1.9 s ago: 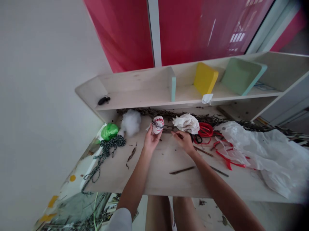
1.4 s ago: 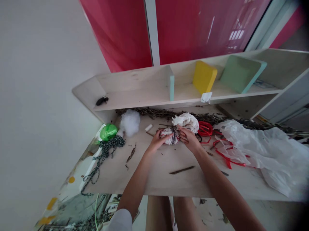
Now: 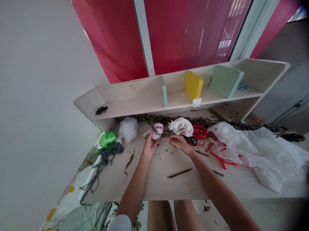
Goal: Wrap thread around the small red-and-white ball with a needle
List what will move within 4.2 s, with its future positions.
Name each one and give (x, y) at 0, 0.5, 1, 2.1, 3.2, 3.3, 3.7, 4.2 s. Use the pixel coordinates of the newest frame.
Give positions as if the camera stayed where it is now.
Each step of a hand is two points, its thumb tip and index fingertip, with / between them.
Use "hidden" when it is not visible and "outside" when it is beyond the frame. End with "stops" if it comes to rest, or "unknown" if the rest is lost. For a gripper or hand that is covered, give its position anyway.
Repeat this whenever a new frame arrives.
small red-and-white ball wrapped with dark thread: (157, 131) (170, 141) (159, 137) (166, 142) (157, 131) (161, 134) (169, 147) (155, 131)
left hand: (152, 131)/(153, 129) (169, 141)/(167, 134) (151, 132)/(157, 133) (158, 136)/(162, 136) (152, 131)/(153, 128) (159, 134)/(156, 129) (166, 149)/(168, 138) (153, 133)/(150, 129)
right hand: (166, 140)/(168, 143) (178, 130)/(178, 133) (173, 134)/(174, 137) (171, 134)/(173, 138) (165, 140)/(168, 143) (164, 140)/(166, 144) (178, 130)/(177, 133) (167, 139)/(168, 143)

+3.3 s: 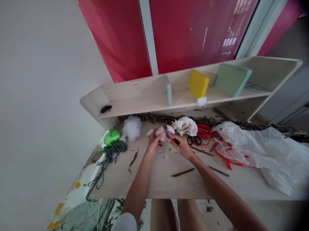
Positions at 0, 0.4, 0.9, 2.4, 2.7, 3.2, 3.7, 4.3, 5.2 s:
small red-and-white ball wrapped with dark thread: (165, 133) (173, 146) (159, 129) (169, 134) (167, 138) (163, 131) (176, 146) (167, 137) (174, 142)
left hand: (162, 133)/(160, 128) (170, 148)/(171, 137) (157, 131)/(153, 127) (163, 135)/(164, 131) (170, 140)/(165, 131) (160, 131)/(160, 129) (169, 141)/(171, 138) (169, 138)/(164, 132) (174, 141)/(171, 136)
right hand: (168, 139)/(170, 143) (182, 129)/(182, 132) (171, 138)/(172, 142) (175, 136)/(177, 139) (176, 135)/(178, 139) (172, 139)/(175, 142) (178, 133)/(179, 136) (174, 139)/(176, 143) (180, 133)/(182, 137)

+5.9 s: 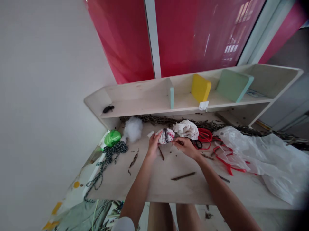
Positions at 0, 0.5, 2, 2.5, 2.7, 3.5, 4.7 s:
small red-and-white ball wrapped with dark thread: (166, 136) (163, 132) (162, 132) (172, 150) (173, 150) (177, 153) (169, 141)
left hand: (161, 133)/(161, 132) (156, 133)/(160, 132) (157, 132)/(158, 131) (166, 140)/(169, 140) unknown
right hand: (172, 142)/(174, 146) (167, 150)/(169, 154) (170, 141)/(172, 146) (179, 136)/(179, 139) (179, 134)/(179, 138) (187, 134)/(187, 139) (173, 141)/(176, 148)

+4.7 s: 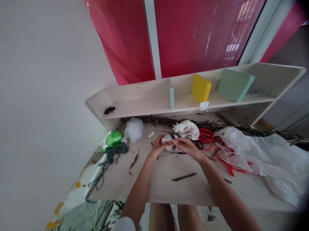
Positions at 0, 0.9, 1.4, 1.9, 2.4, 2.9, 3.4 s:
small red-and-white ball wrapped with dark thread: (169, 141) (167, 136) (168, 139) (179, 151) (177, 151) (176, 151) (162, 134)
left hand: (171, 142)/(167, 136) (160, 134)/(165, 135) (170, 140)/(165, 135) (177, 149)/(178, 144) (174, 148)/(176, 145) (170, 146)/(173, 143) (163, 135)/(158, 130)
right hand: (174, 142)/(177, 148) (177, 137)/(179, 142) (174, 141)/(177, 146) (182, 135)/(182, 138) (189, 131)/(188, 132) (187, 133)/(185, 131) (175, 142)/(175, 146)

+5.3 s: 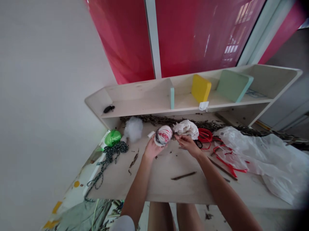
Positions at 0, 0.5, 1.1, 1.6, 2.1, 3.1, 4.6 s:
small red-and-white ball wrapped with dark thread: (163, 135) (167, 138) (172, 151) (165, 138) (173, 152) (162, 133) (158, 134)
left hand: (156, 134)/(161, 134) (165, 137)/(164, 133) (166, 143)/(168, 143) (162, 135)/(162, 134) (167, 142)/(170, 143) (158, 134)/(158, 132) (151, 132)/(155, 130)
right hand: (176, 137)/(178, 142) (173, 145)/(173, 148) (178, 137)/(180, 141) (170, 141)/(173, 145) (176, 136)/(177, 140) (171, 142)/(172, 147) (175, 140)/(177, 134)

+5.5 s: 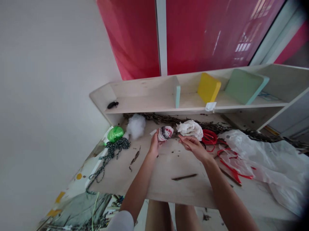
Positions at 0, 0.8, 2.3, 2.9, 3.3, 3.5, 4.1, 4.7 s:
small red-and-white ball wrapped with dark thread: (165, 133) (165, 134) (163, 131) (155, 127) (150, 126) (147, 126) (164, 134) (171, 140)
left hand: (158, 131)/(161, 131) (164, 133)/(161, 129) (156, 130)/(157, 129) (148, 130)/(153, 128) (143, 129)/(147, 126) (142, 129)/(143, 126) (167, 136)/(159, 128) (162, 133)/(169, 134)
right hand: (182, 138)/(179, 143) (177, 141)/(176, 147) (173, 144)/(170, 144) (181, 135)/(180, 135) (179, 139)/(182, 144) (180, 138)/(181, 140) (175, 147)/(174, 151) (183, 136)/(183, 138)

